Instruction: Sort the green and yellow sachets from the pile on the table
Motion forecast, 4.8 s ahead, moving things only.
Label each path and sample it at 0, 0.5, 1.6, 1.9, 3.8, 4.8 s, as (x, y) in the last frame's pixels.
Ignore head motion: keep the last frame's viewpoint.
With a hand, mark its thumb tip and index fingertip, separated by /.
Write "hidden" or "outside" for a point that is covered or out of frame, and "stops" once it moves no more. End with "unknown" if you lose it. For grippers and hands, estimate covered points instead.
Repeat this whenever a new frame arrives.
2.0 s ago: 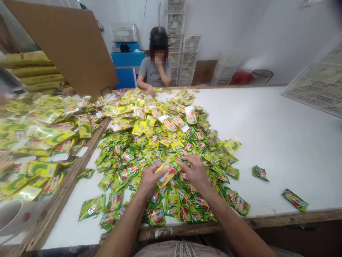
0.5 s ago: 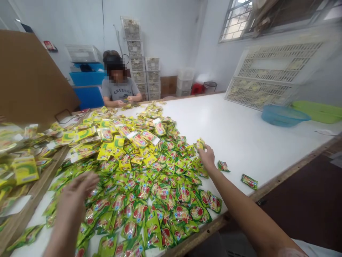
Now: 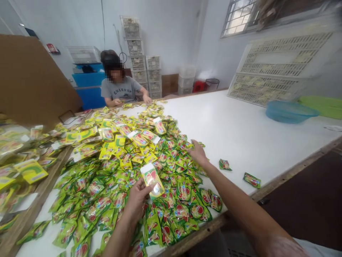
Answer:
yellow carton with white flap: (152, 180) (136, 187) (122, 215) (122, 213) hidden hidden
green sachet: hidden (194, 151) (141, 186) (147, 184) hidden hidden
yellow sachet: hidden hidden hidden hidden (147, 161) (157, 167)
left hand: (156, 184)/(152, 177) (141, 190)/(138, 182) (132, 199)/(136, 197) (131, 198)/(135, 195) outside (140, 189)/(139, 184)
right hand: (183, 150)/(187, 144) (188, 150)/(192, 149) (139, 187)/(136, 184) (142, 186)/(143, 180) (153, 165)/(155, 162) (156, 169)/(153, 167)

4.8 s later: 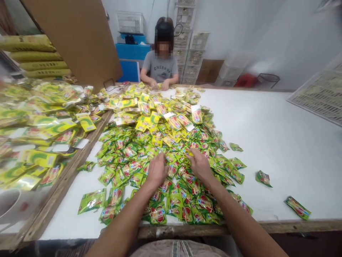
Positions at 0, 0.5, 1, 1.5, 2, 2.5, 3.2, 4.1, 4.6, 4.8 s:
yellow sachet: (189, 153) (187, 161) (175, 159) (192, 150) (203, 149) (188, 152) (178, 153) hidden hidden hidden
yellow carton with white flap: (172, 121) (172, 121) (172, 121) (172, 121) (175, 140) (173, 167) (168, 165) (165, 173) (86, 112) hidden
left hand: (167, 166)/(167, 162) (169, 164)/(169, 165) (175, 163)/(170, 160) (178, 126)/(171, 131) (182, 135)/(177, 133) (178, 159)/(176, 159) (173, 161)/(170, 158) (172, 163)/(171, 160) (109, 118)/(90, 114) (122, 125)/(105, 118)
right hand: (188, 155)/(184, 151) (184, 163)/(185, 159) (174, 160)/(176, 161) (189, 148)/(191, 148) (202, 144)/(200, 145) (186, 153)/(185, 151) (179, 156)/(178, 150) (172, 164)/(172, 155) (179, 124)/(184, 120) (183, 127)/(189, 120)

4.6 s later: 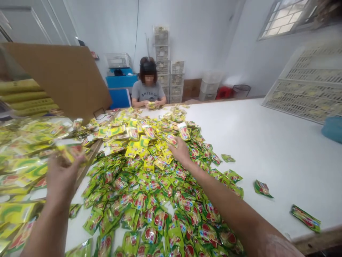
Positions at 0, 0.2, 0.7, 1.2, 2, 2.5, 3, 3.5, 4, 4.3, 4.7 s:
yellow carton with white flap: (172, 139) (172, 140) (146, 187) (154, 191) (159, 197) (157, 199) (157, 204) (158, 202) (159, 201) (154, 199) (141, 201)
green sachet: hidden hidden hidden hidden hidden (169, 178) (162, 187) (163, 184) hidden hidden hidden
left hand: (93, 155)/(75, 153) (108, 159)/(91, 154) (151, 188)/(148, 185) (153, 189)/(153, 184) (158, 194)/(157, 184) (157, 192)/(156, 183) (159, 196)/(159, 187) (157, 195)/(159, 188) (156, 192)/(157, 186) (151, 189)/(154, 185) (137, 182)/(137, 186)
right hand: (167, 146)/(172, 141) (173, 147)/(178, 139) (162, 176)/(152, 164) (160, 172)/(160, 172) (178, 175)/(177, 166) (168, 175)/(169, 178) (163, 186)/(162, 189) (160, 188)/(160, 180) (160, 184)/(157, 179) (152, 190)/(154, 194) (146, 185)/(147, 185)

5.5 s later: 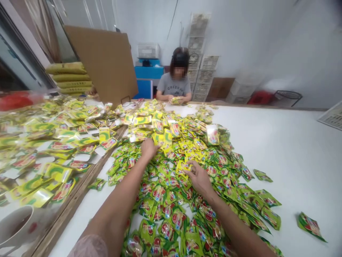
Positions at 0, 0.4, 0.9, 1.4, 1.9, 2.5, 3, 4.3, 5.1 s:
yellow sachet: (183, 167) (182, 175) (184, 185) (179, 183) (180, 177) (192, 180) (198, 179) (201, 187) (186, 188)
yellow carton with white flap: hidden hidden hidden hidden hidden (141, 135) (157, 132) (180, 201) (175, 211)
left hand: (159, 144)/(153, 143) (161, 160)/(160, 155) (165, 164)/(160, 167) unknown
right hand: (186, 169)/(185, 165) (181, 174)/(181, 169) (183, 181)/(186, 178) (181, 181)/(187, 185) (179, 179)/(178, 177) (186, 182)/(186, 181) (194, 179)/(192, 179) (197, 193)/(194, 186) (186, 192)/(184, 185)

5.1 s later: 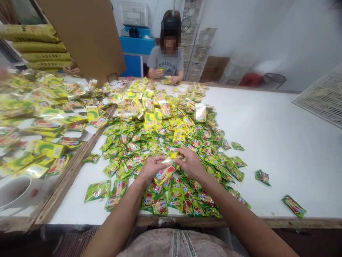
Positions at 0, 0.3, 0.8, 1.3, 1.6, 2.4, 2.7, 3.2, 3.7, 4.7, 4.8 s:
yellow sachet: hidden hidden hidden (182, 131) (183, 133) (175, 148) (169, 149) (177, 150) (186, 148) (175, 169) (176, 170)
yellow carton with white flap: hidden hidden hidden (150, 118) (150, 118) (150, 118) (150, 118) (151, 116) (170, 117) (164, 155) (165, 156)
left hand: (170, 164)/(170, 160) (170, 161)/(169, 157) (168, 159)/(167, 156) (86, 111)/(57, 103) (138, 130)/(137, 129) (166, 148)/(162, 150) (167, 149)/(160, 148) (152, 115)/(147, 117) (170, 124)/(162, 121) (166, 158)/(161, 159) (167, 159)/(162, 159)
right hand: (174, 158)/(173, 153) (176, 156)/(176, 152) (166, 160)/(167, 154) (180, 148)/(173, 138) (179, 143)/(176, 141) (179, 146)/(180, 148) (169, 147)/(170, 148) (176, 147)/(174, 148) (184, 146)/(185, 150) (171, 168)/(171, 167) (172, 170)/(171, 169)

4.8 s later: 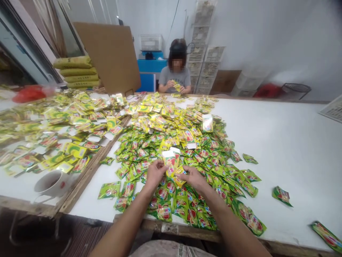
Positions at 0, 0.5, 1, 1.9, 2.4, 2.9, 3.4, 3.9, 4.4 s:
yellow sachet: (180, 176) (187, 165) (183, 168) (178, 168) hidden hidden hidden hidden hidden
yellow carton with white flap: (170, 162) (171, 172) (171, 176) (171, 179) (168, 181) hidden hidden hidden hidden
yellow carton with white flap: (176, 155) (178, 157) (180, 159) (180, 159) (180, 159) (178, 166) (151, 161) (150, 165) (147, 164)
left hand: (171, 165)/(167, 165) (172, 169)/(169, 169) (173, 170)/(171, 171) (174, 173)/(173, 170) (176, 178)/(176, 175) (143, 139)/(133, 133) (154, 161)/(152, 158) (157, 165)/(158, 162) (156, 163)/(157, 164)
right hand: (175, 176)/(175, 175) (185, 163)/(190, 166) (182, 164)/(185, 168) (181, 167)/(182, 170) (171, 176)/(170, 174) (181, 164)/(184, 156) (167, 168)/(167, 157) (171, 154)/(171, 154) (162, 160)/(162, 160)

